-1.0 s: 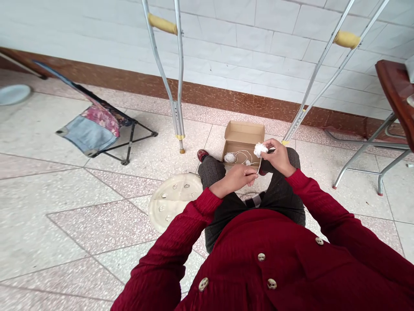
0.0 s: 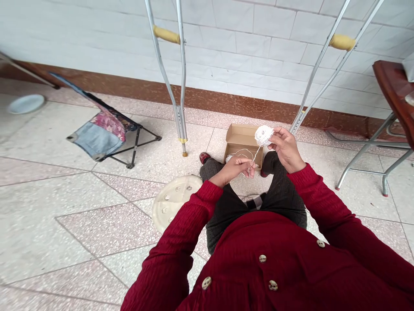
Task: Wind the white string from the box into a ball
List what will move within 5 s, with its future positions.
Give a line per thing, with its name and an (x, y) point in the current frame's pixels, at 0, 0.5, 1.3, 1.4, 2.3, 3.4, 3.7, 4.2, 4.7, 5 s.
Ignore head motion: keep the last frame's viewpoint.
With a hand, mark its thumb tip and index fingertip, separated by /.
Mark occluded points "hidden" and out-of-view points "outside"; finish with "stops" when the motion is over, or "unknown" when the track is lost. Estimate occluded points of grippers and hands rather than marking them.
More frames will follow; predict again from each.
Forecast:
large ball of white string: (264, 136) (258, 135) outside hidden (248, 59) (257, 146) (260, 128) (263, 122) (264, 130) (261, 168)
left hand: (256, 163)/(256, 170) (255, 159)/(258, 157) (234, 125)/(237, 136) (230, 123)/(233, 130) (241, 126)/(241, 113) (251, 147)/(252, 155) (255, 157)/(257, 166) (254, 161)/(253, 169) (249, 163)/(250, 173) (242, 152)/(242, 164)
right hand: (268, 137)/(272, 132) (261, 136)/(260, 128) outside unknown

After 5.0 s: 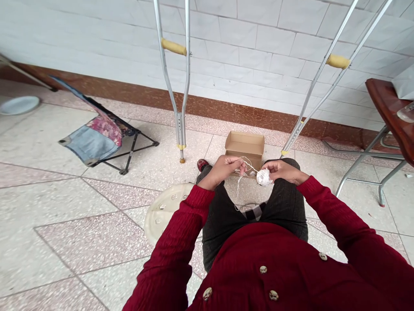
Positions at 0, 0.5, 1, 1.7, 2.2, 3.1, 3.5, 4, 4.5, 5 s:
large ball of white string: (263, 177) (274, 151) (281, 137) (301, 113) (299, 106) outside (266, 89) (300, 83) (322, 55) (260, 122)
left hand: (245, 161)/(245, 173) (248, 165)/(251, 171) (243, 157)/(244, 156) (228, 151)/(230, 151) unknown
right hand: (267, 180)/(261, 173) (281, 154)/(273, 142) (286, 139)/(280, 125) (309, 110)/(298, 111) (303, 102)/(291, 102) outside (273, 90)/(270, 84) (309, 80)/(309, 81) (332, 55)/(335, 55) (265, 125)/(263, 112)

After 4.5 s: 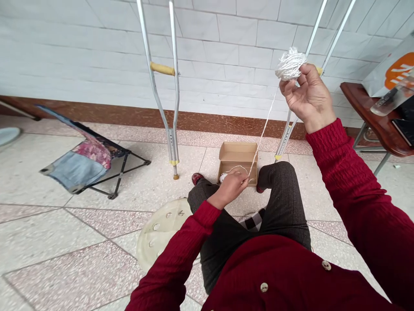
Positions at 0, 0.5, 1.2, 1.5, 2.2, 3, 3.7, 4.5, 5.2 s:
large ball of white string: (290, 64) (245, 127) (252, 167) (257, 163) (263, 144) (263, 144) (256, 150) (260, 150) (255, 154)
left hand: (248, 179)/(247, 185) (250, 137)/(253, 134) (239, 154)/(242, 162) (247, 164)/(250, 168) (247, 182)/(249, 186) (252, 172)/(255, 181) (254, 160)/(253, 149) (250, 165)/(253, 171) (246, 167)/(248, 172)
right hand: (298, 63)/(302, 63) (250, 128)/(248, 117) (256, 170)/(253, 161) (263, 166)/(259, 155) (268, 148)/(265, 137) (267, 148)/(266, 138) (262, 152)/(260, 148) (264, 153)/(263, 150) (260, 157)/(258, 151)

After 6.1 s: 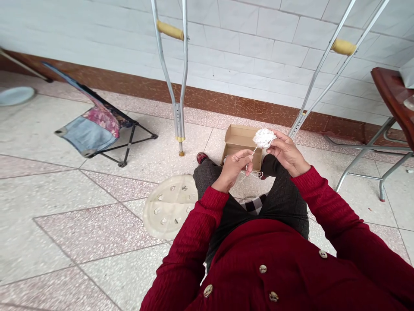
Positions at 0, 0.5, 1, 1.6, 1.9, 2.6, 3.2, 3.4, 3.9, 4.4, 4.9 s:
large ball of white string: (264, 138) (262, 141) (264, 141) (267, 140) (265, 139) (258, 145) (261, 161) (264, 152) (267, 175) (256, 187) (255, 200)
left hand: (253, 156)/(254, 155) (249, 154)/(252, 160) (251, 150)/(252, 157) (253, 151)/(254, 156) (256, 152)/(256, 157) (256, 167)/(253, 178) (255, 167)/(255, 175) (261, 183)/(256, 193) (259, 182)/(258, 192) (253, 193)/(252, 197) (253, 187)/(250, 190)
right hand: (267, 142)/(266, 131) (267, 145)/(265, 133) (268, 145)/(266, 133) (272, 144)/(270, 133) (270, 142)/(268, 138) (260, 150)/(259, 139) (266, 164)/(262, 156) (263, 157)/(266, 148) (271, 180)/(267, 166) (259, 192)/(253, 181) (261, 205)/(251, 196)

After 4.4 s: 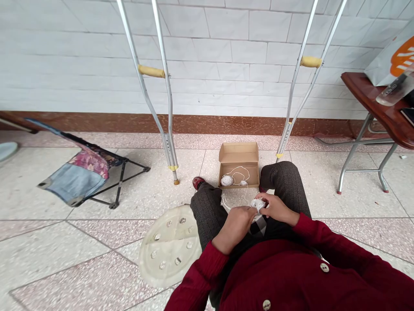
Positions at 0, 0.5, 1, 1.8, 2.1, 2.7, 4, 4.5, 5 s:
large ball of white string: (257, 206) (258, 221) (261, 203) (282, 166) (257, 165) (258, 160) (265, 167) (272, 157) (291, 146)
left hand: (255, 213)/(256, 218) (254, 208)/(252, 211) (251, 198)/(255, 201) (221, 172)/(227, 168) (253, 171)/(255, 162) (255, 185)/(256, 196) (249, 182)/(253, 185) (246, 178)/(248, 175) (222, 170)/(227, 176)
right hand: (261, 211)/(254, 200) (265, 226)/(254, 218) (265, 208)/(255, 194) (284, 170)/(280, 163) (261, 169)/(256, 160) (259, 164)/(258, 153) (269, 171)/(264, 162) (276, 162)/(273, 155) (296, 149)/(293, 143)

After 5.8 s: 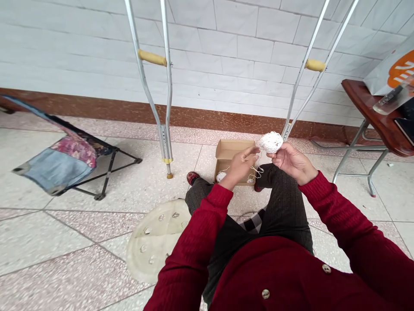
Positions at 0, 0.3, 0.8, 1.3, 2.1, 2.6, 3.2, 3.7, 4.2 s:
large ball of white string: (271, 143) (276, 143) (267, 143) (260, 149) (253, 123) (250, 138) (252, 143) (250, 159) (257, 160)
left hand: (257, 156)/(260, 148) (259, 157)/(263, 165) (249, 178)/(251, 185) (254, 161)/(260, 168) (231, 165)/(232, 157) (246, 160)/(250, 169) (247, 181)/(250, 189) (244, 178)/(246, 189) (250, 173)/(252, 183)
right hand: (275, 146)/(273, 141) (280, 146)/(278, 142) (273, 145)/(271, 142) (265, 150)/(263, 148) (260, 126)/(258, 122) (254, 142)/(252, 138) (254, 145)/(251, 138) (253, 164)/(248, 153) (262, 164)/(254, 151)

